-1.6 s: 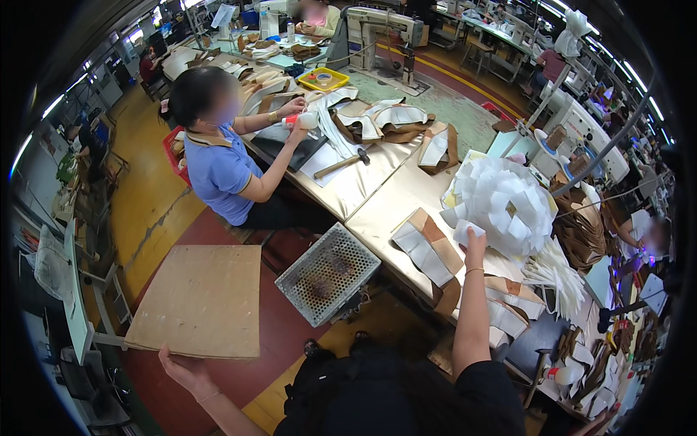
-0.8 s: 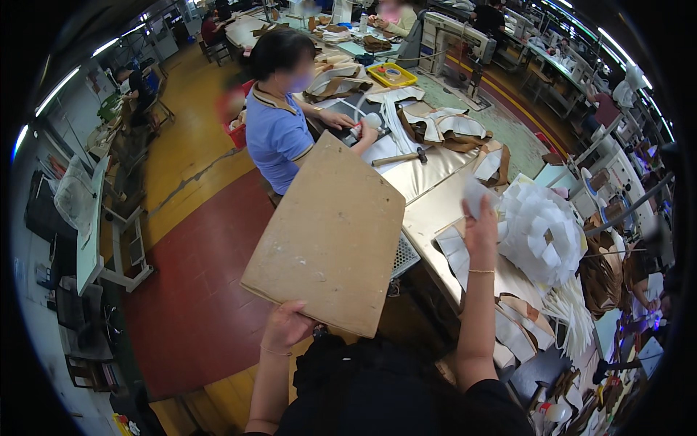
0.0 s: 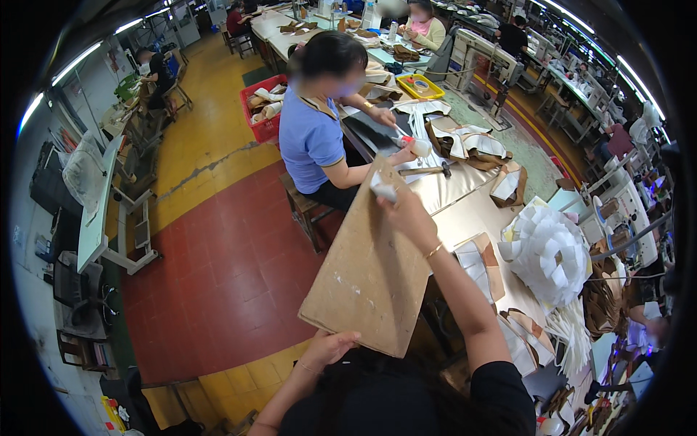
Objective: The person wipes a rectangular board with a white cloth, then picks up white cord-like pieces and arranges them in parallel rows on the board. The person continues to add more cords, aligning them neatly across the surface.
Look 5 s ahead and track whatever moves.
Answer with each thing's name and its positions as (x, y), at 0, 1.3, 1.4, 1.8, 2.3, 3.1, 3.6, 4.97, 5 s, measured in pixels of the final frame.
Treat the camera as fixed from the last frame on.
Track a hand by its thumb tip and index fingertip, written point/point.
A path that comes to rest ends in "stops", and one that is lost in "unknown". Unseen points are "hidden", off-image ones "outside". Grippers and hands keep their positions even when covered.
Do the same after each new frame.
rectangular brown board: (367, 265) (342, 263) (340, 261) (337, 258) (347, 255) (357, 262) (355, 256) (350, 243) (346, 242)
white wiping cloth: (383, 189) (347, 217) (323, 241) (328, 275) (333, 263) (409, 181) (418, 186) (351, 294) (348, 290)
left hand: (356, 336)/(355, 309) (333, 328)/(334, 302) (330, 326)/(330, 300) (319, 321)/(319, 294) (317, 327)/(322, 298) (316, 329)/(324, 300) (311, 326)/(319, 298) (309, 303)/(319, 279) (309, 302)/(319, 278)
right hand: (381, 197)/(386, 195) (343, 227)/(342, 216) (323, 255)/(317, 241) (345, 282)/(322, 278) (350, 267)/(327, 259) (414, 198)/(404, 183) (422, 207)/(413, 191) (364, 301)/(344, 290) (364, 299)/(343, 287)

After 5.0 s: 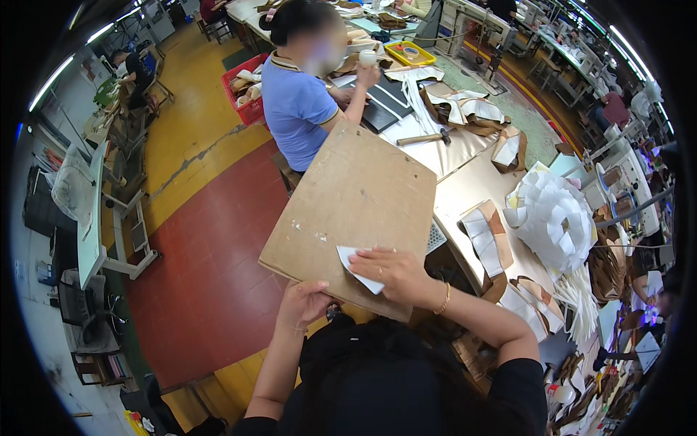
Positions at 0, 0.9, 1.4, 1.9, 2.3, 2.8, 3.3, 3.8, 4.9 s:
rectangular brown board: (353, 217) (325, 191) (349, 196) (362, 198) (360, 203) (378, 219) (374, 209) (386, 206) (395, 198)
white wiping cloth: (360, 268) (413, 262) (435, 178) (445, 155) (410, 202) (371, 287) (477, 241) (500, 222) (372, 296)
left hand: (321, 284)/(328, 258) (302, 269)/(303, 237) (287, 276)/(305, 243) (299, 273)/(316, 241) (295, 278)/(309, 248) (303, 280)/(317, 253) (280, 227)/(296, 212) (278, 220)/(302, 206) (299, 206)/(319, 194)
right hand: (378, 275)/(355, 266) (431, 270)/(412, 263) (447, 189)/(429, 179) (456, 174)/(440, 157) (422, 212)/(406, 198) (386, 301)/(368, 286) (496, 241)/(480, 229) (495, 231)/(499, 217) (380, 310)/(368, 293)

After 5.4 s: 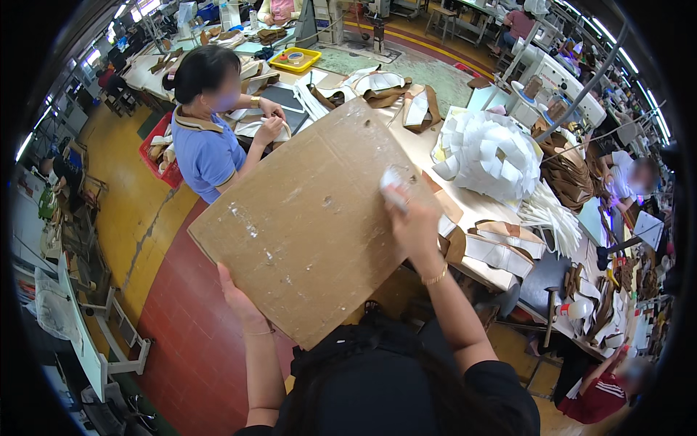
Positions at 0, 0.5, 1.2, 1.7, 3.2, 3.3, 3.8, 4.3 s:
rectangular brown board: (314, 220) (323, 242) (315, 249) (322, 261) (339, 251) (339, 249) (330, 239) (328, 252)
white wiping cloth: (393, 189) (393, 155) (330, 189) (278, 266) (286, 182) (289, 237) (344, 282) (358, 226)
left hand: (219, 265)/(236, 243) (234, 275)/(251, 254) (236, 275)/(255, 256) (244, 273)/(272, 258) (247, 246)/(271, 230) (240, 246)/(264, 230) (232, 229)/(255, 215) (238, 245)/(263, 228)
right hand: (387, 208)/(393, 194) (389, 168)/(393, 162) (330, 205)/(324, 192) (295, 275)/(270, 264) (310, 199)/(284, 189) (307, 243)/(282, 237) (350, 303)/(333, 293) (355, 241)/(342, 224)

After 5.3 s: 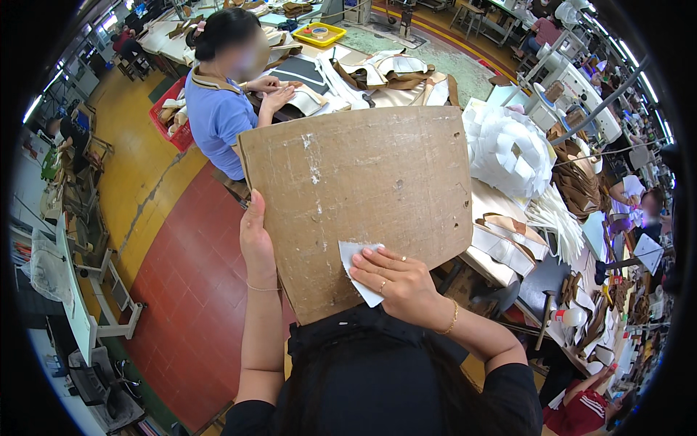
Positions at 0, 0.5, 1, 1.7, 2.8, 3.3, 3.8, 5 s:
rectangular brown board: (357, 205) (349, 212) (338, 210) (351, 211) (342, 185) (368, 211) (396, 206) (527, 263)
white wiping cloth: (364, 270) (374, 154) (409, 149) (449, 245) (434, 226) (486, 141) (405, 243) (533, 356)
left hand: (251, 193)/(276, 180) (236, 197)/(261, 184) (217, 203)/(240, 187) (220, 213)/(241, 197) (229, 209)/(247, 194) (267, 215)/(284, 207) (318, 187)/(334, 183) (539, 256)/(539, 252)
right hand: (373, 282)/(355, 269) (395, 167)/(368, 152) (418, 168)/(399, 155) (445, 264)/(437, 245) (434, 243)/(433, 223) (479, 146)/(480, 151) (399, 251)/(396, 247) (536, 370)/(542, 366)

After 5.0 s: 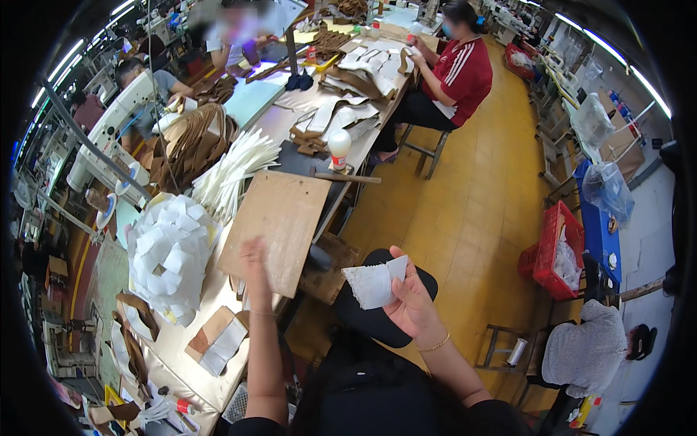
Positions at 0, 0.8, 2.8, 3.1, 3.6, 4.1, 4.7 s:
white wiping cloth: (376, 282) (452, 273) (537, 282) (536, 286) (528, 283) (539, 270) (521, 247)
left hand: (259, 245)/(256, 236) (337, 278)/(333, 273) (527, 306)/(513, 280) (527, 292)/(519, 279) (514, 305)/(509, 301) (529, 312)/(520, 287) (466, 321)/(451, 284)
right hand: (396, 280)/(394, 249) (464, 274)/(479, 250) (552, 285)/(553, 249) (547, 285)/(546, 252) (548, 279)/(545, 253) (559, 272)/(560, 250) (543, 249)/(543, 230)

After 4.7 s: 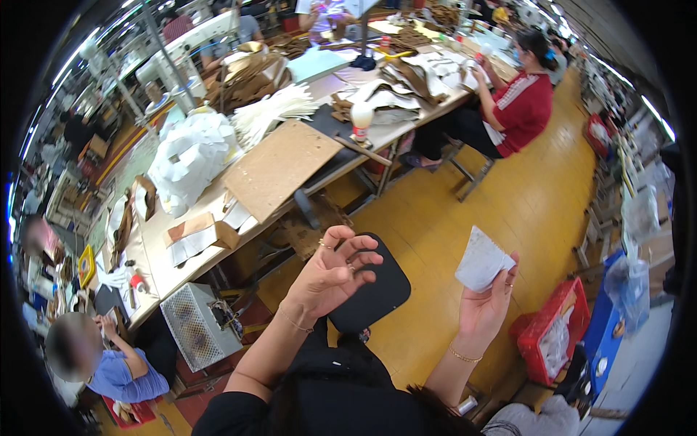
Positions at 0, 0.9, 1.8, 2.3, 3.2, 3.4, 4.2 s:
white wiping cloth: (481, 262) (313, 118) hidden hidden hidden hidden hidden
left hand: (348, 274)/(357, 233) (194, 130)/(200, 136) (195, 218)/(204, 207) (191, 209)/(196, 205) (184, 203)/(189, 199) (167, 215)/(170, 208) (176, 220)/(175, 212)
right hand: (507, 275)/(517, 255) (322, 108)/(339, 100) (202, 107)/(203, 109) (275, 154)/(272, 157) (301, 266)/(299, 280) (298, 269)/(297, 283) (278, 275)/(273, 278)

